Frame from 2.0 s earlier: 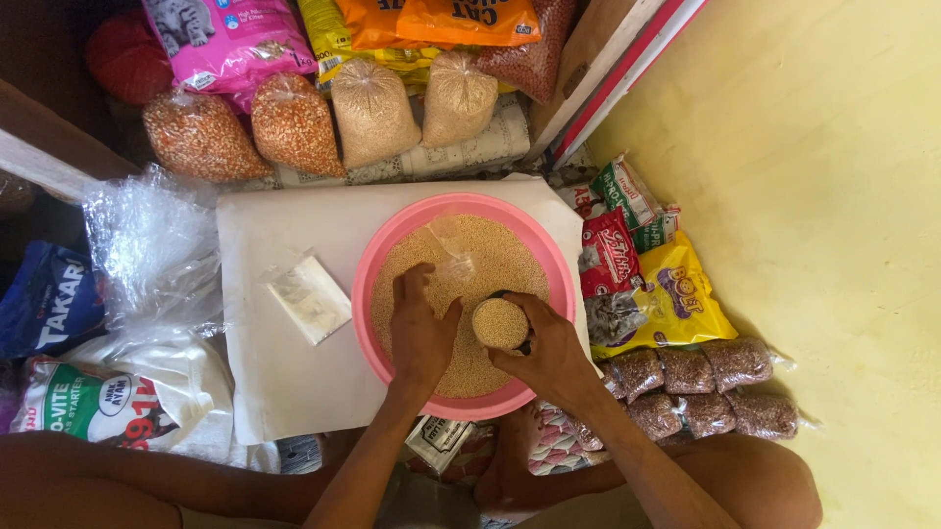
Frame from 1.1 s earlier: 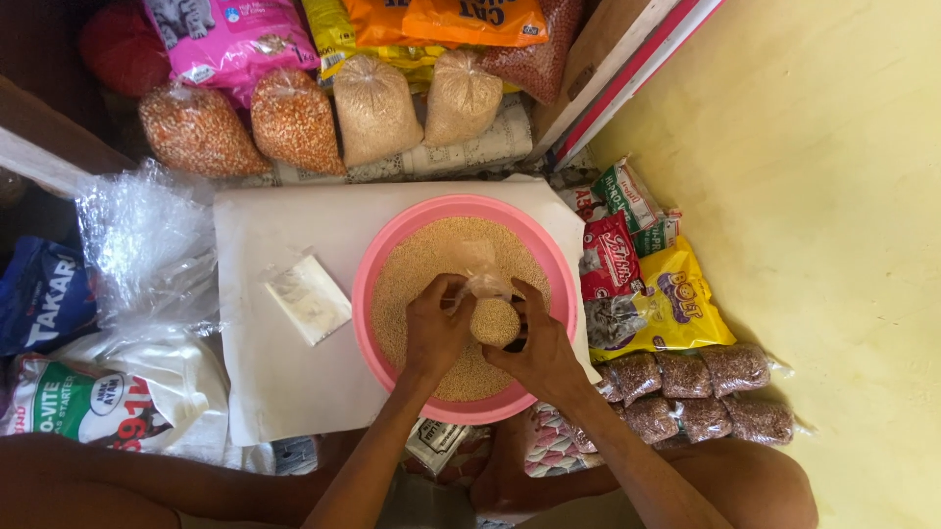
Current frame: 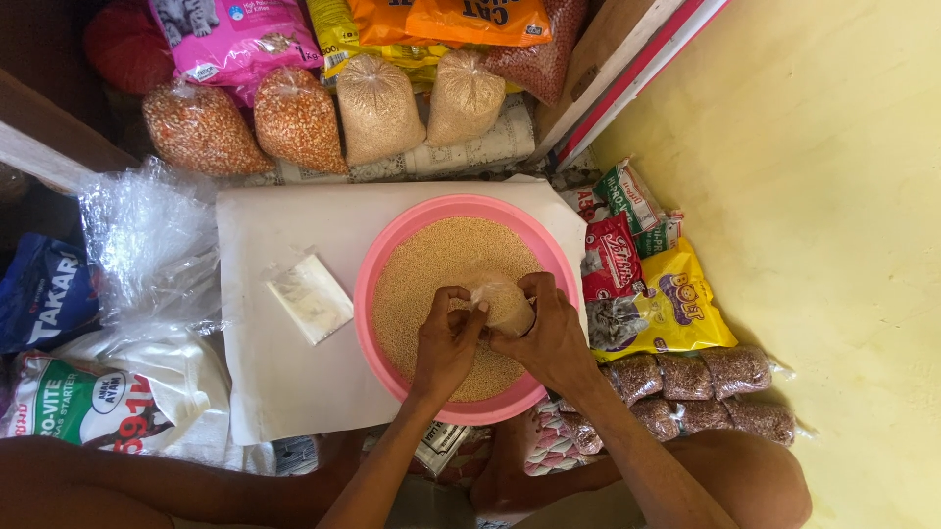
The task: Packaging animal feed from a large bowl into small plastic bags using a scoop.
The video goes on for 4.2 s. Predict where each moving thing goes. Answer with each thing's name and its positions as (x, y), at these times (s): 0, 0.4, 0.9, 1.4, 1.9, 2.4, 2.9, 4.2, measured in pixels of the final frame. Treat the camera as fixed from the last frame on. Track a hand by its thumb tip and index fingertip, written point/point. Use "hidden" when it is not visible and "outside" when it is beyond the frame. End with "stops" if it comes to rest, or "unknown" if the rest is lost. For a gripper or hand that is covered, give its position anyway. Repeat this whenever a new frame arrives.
small clear plastic cup: (504, 309) (499, 301) (504, 285) (527, 266) (530, 305) (445, 333) (426, 316) (469, 340)
black plastic scoop: (518, 336) (518, 336) (518, 336) (518, 336) (518, 336) (517, 330) (514, 309) (508, 313)
small clear plastic bag: (476, 304) (477, 309) (476, 297) (479, 269) stops
left hand: (483, 306)/(476, 300) (471, 303)/(473, 303) (473, 289)/(476, 288) (460, 253)/(462, 253) (451, 278)/(439, 281) (428, 296)/(454, 319) (420, 283)/(428, 298) (444, 315)/(467, 324)
right hand: (489, 336)/(522, 288) (483, 324)/(500, 275) (486, 300)/(503, 256) (522, 267)/(531, 253) (518, 317)/(533, 276) (509, 352)/(539, 339) (545, 333)/(543, 310) (534, 354)/(537, 327)

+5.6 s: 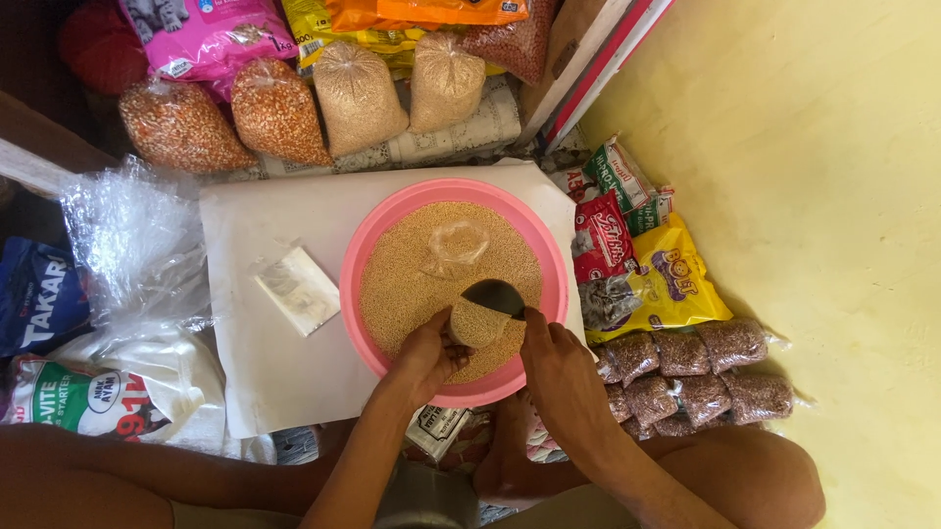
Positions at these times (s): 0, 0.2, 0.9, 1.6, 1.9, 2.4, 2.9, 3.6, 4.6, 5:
small clear plastic cup: (475, 322) (476, 319) (473, 325) (468, 318) (467, 317) (472, 323) (488, 315) (489, 307) (492, 281) (486, 251)
black plastic scoop: (496, 300) (520, 288) (494, 306) (510, 293) (511, 307) (501, 324) stops
small clear plastic bag: (456, 247) (456, 247) (456, 247) (456, 247) (456, 247) (456, 247) (456, 247) (470, 272) (473, 272) (464, 257)
left hand: (448, 315)/(467, 318) (450, 311)/(472, 320) (447, 312)/(470, 328) (441, 300)/(456, 320) (440, 295)/(456, 317) (446, 292)/(471, 309) (439, 274)/(440, 287) (459, 278)/(462, 265) (466, 273)/(468, 262) (459, 247)/(465, 241)
right hand: (526, 342)/(528, 311) (549, 337)/(553, 306) (524, 341)/(525, 332) (540, 328)/(540, 317) (539, 332)/(544, 322) (500, 352)/(505, 289) (477, 348)/(495, 286) (479, 337)/(498, 272) (471, 303)/(497, 253) (473, 267)/(491, 223)

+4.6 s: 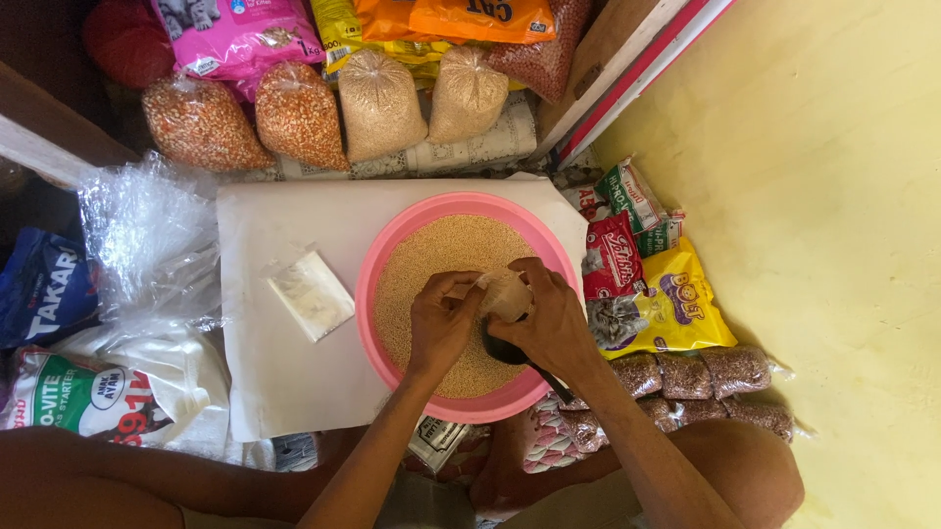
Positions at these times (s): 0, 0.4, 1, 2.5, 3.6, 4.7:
small clear plastic cup: (506, 297) (502, 266) (533, 271) (385, 290) (439, 316) (452, 323)
black plastic scoop: (507, 344) (507, 344) (507, 344) (487, 340) (496, 344) (521, 302)
small clear plastic bag: (487, 287) (478, 271) (475, 257) stops
left hand: (479, 286)/(482, 276) (473, 261)/(479, 254) (461, 244)/(459, 237) (349, 262)/(398, 284) (418, 283)/(441, 308) (427, 293)/(457, 317)
right hand: (484, 317)/(512, 269) (489, 282)/(508, 240) (521, 287)/(542, 248) (516, 353)/(524, 322) (527, 349)/(530, 360) (553, 332)/(546, 306)

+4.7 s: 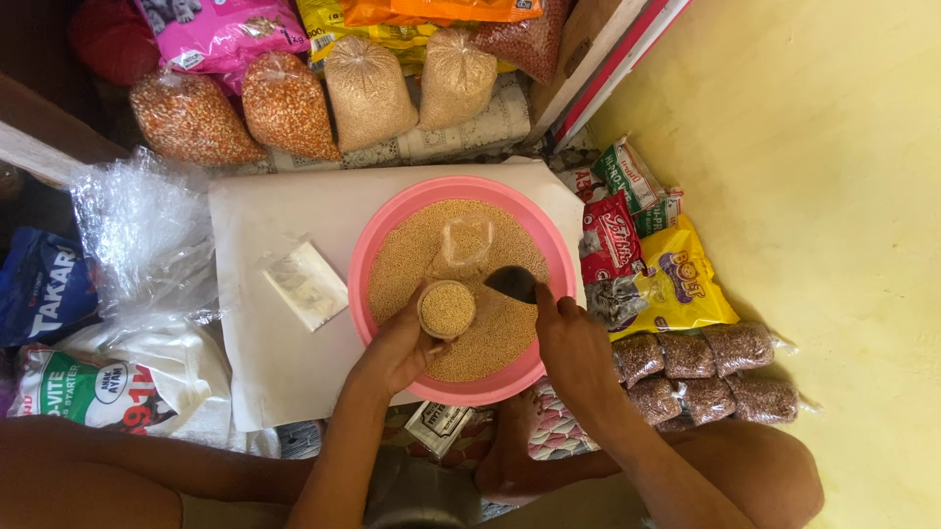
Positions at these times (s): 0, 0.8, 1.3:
small clear plastic cup: (445, 310) (453, 311) (478, 321)
black plastic scoop: (512, 285) (514, 309) (496, 301)
left hand: (419, 281)/(450, 304) (431, 292)/(445, 311) (453, 314)/(473, 312)
right hand: (547, 315)/(538, 289) (553, 328)/(542, 323) (529, 346)/(528, 304)

